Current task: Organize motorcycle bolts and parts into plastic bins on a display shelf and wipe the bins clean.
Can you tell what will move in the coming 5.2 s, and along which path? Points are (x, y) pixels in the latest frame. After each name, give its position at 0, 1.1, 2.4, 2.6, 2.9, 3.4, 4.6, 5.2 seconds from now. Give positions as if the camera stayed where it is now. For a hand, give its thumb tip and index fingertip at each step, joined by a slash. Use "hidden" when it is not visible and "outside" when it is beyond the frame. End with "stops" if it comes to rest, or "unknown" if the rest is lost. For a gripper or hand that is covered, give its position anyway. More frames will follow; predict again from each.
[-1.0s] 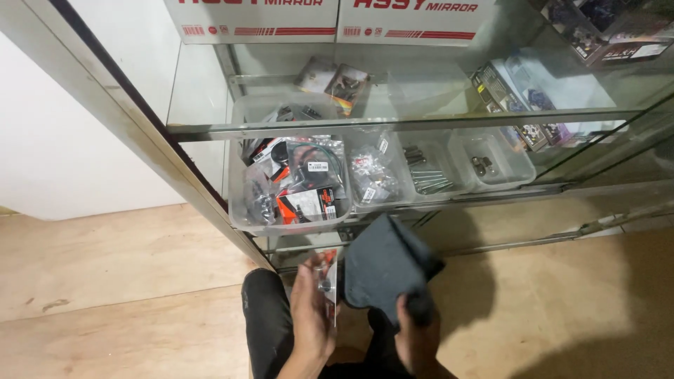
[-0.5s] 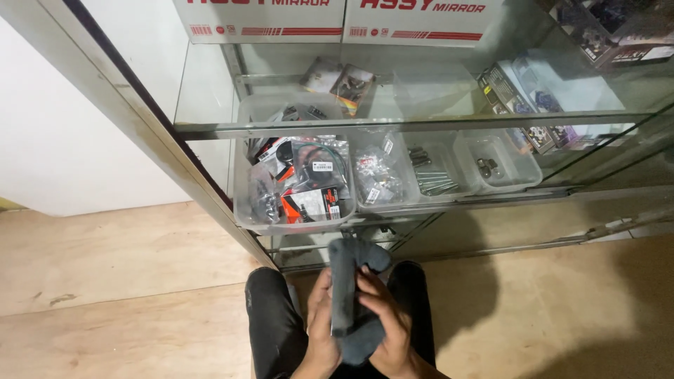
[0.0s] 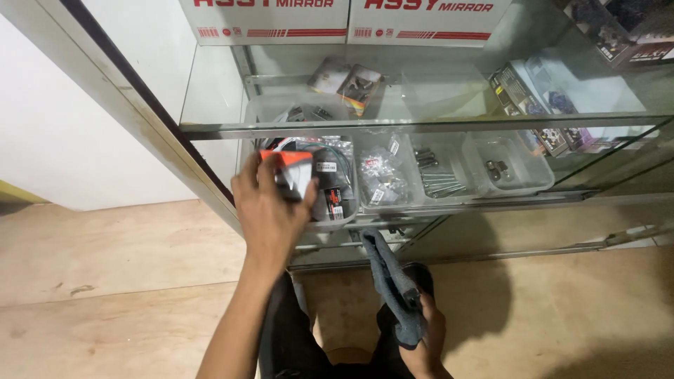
dark grey cloth: (394, 286) (383, 292) (338, 282) (350, 278) (362, 293) (365, 205) (337, 71) (338, 71)
orange and white parts packet: (289, 175) (272, 174) stops
left hand: (314, 185)/(275, 158) (310, 262)/(300, 224) (314, 296)/(335, 280) (304, 300)/(322, 269) (317, 279)/(333, 274) (307, 190)/(295, 199) (290, 61)/(271, 53) (286, 119)/(264, 103)
right hand: (405, 304)/(404, 289) (412, 299)/(410, 287) (387, 285)/(362, 277) (385, 279)/(382, 262) (387, 276)/(380, 257) (411, 179)/(409, 170) (371, 59)/(392, 37) (437, 78)/(447, 67)

